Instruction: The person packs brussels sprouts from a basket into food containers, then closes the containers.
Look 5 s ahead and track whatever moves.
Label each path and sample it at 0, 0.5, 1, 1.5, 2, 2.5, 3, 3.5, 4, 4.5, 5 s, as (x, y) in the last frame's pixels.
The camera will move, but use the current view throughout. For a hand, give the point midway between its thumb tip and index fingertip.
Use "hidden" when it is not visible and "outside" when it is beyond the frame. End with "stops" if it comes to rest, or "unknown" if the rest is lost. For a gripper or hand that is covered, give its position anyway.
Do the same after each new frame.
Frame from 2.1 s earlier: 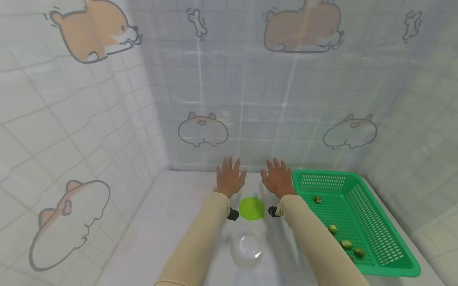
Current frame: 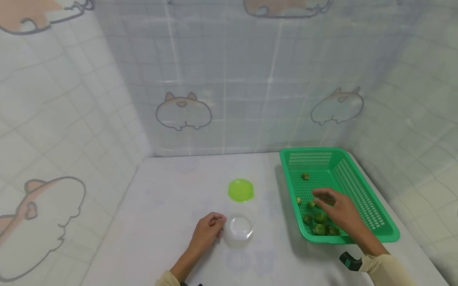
small light green brussels sprout: (299, 201) (299, 201) (299, 201) (298, 200) (302, 197) (307, 193) (297, 189) (274, 190) (259, 197) (244, 209) (235, 216)
right hand: (310, 199) (299, 198) (294, 200) (291, 204) (296, 199) (301, 194) (292, 190) (269, 192) (252, 200) (237, 213) (229, 220)

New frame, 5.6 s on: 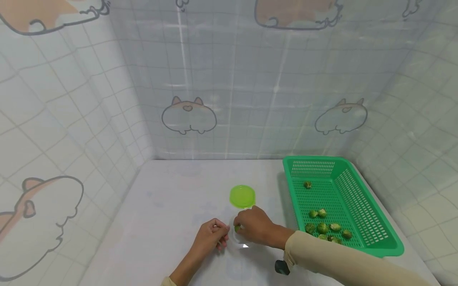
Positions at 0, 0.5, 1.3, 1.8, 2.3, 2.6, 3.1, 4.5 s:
right hand: (230, 232) (231, 233) (246, 215) (286, 191) (303, 184) (303, 181) (303, 184) (300, 186)

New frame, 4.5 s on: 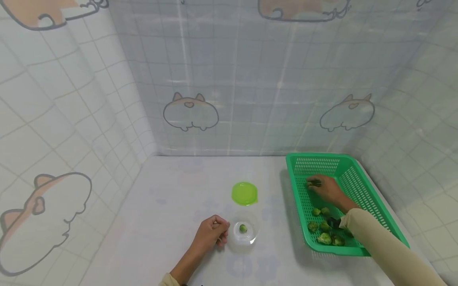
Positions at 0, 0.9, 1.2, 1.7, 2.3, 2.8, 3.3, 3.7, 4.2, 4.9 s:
small brownish green brussels sprout: (310, 184) (308, 181) (304, 178) (288, 184) (271, 193) (258, 204) (248, 216) (243, 224) (239, 234) (245, 235)
right hand: (304, 185) (302, 182) (298, 181) (282, 186) (264, 196) (251, 208) (240, 220) (235, 229) (231, 239) (232, 238)

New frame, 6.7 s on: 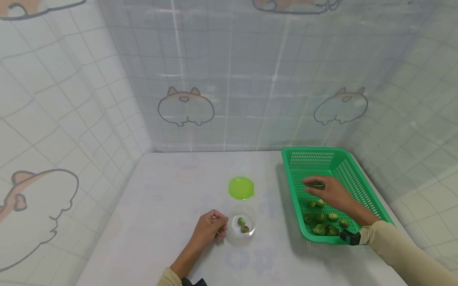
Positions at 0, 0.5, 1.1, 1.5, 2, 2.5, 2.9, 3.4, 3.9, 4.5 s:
pale yellow-green brussels sprout: (320, 203) (320, 203) (320, 203) (319, 202) (319, 202) (318, 198) (316, 192) (306, 190) (292, 193) (269, 200)
right hand: (300, 188) (310, 193) (316, 199) (314, 202) (314, 204) (312, 199) (310, 192) (300, 191) (286, 192) (263, 201)

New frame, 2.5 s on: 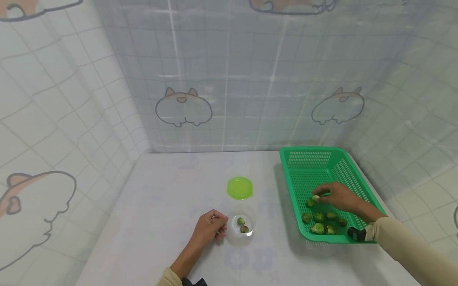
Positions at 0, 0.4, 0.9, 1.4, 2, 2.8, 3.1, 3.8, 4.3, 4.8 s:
pale yellow-green brussels sprout: (316, 198) (314, 192) (304, 189) (290, 193) (268, 200) (250, 212) (244, 217) (237, 223) (235, 227) (234, 228)
right hand: (310, 198) (308, 191) (299, 190) (284, 192) (262, 201) (242, 214) (237, 220) (230, 227) (227, 232) (227, 232)

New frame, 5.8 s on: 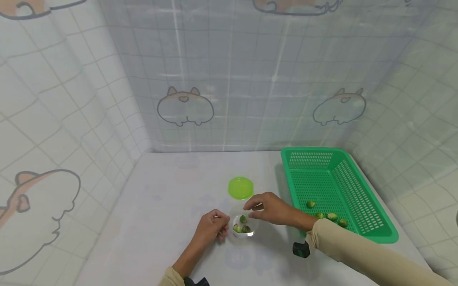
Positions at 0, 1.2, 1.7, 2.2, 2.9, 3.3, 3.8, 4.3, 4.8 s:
green brussels sprout: (311, 204) (311, 204) (311, 204) (311, 204) (311, 203) (311, 202) (312, 202) (312, 197) (311, 188)
right hand: (240, 216) (292, 188) (303, 191) (304, 195) (303, 202) (303, 204) (304, 203) (305, 199) (304, 190)

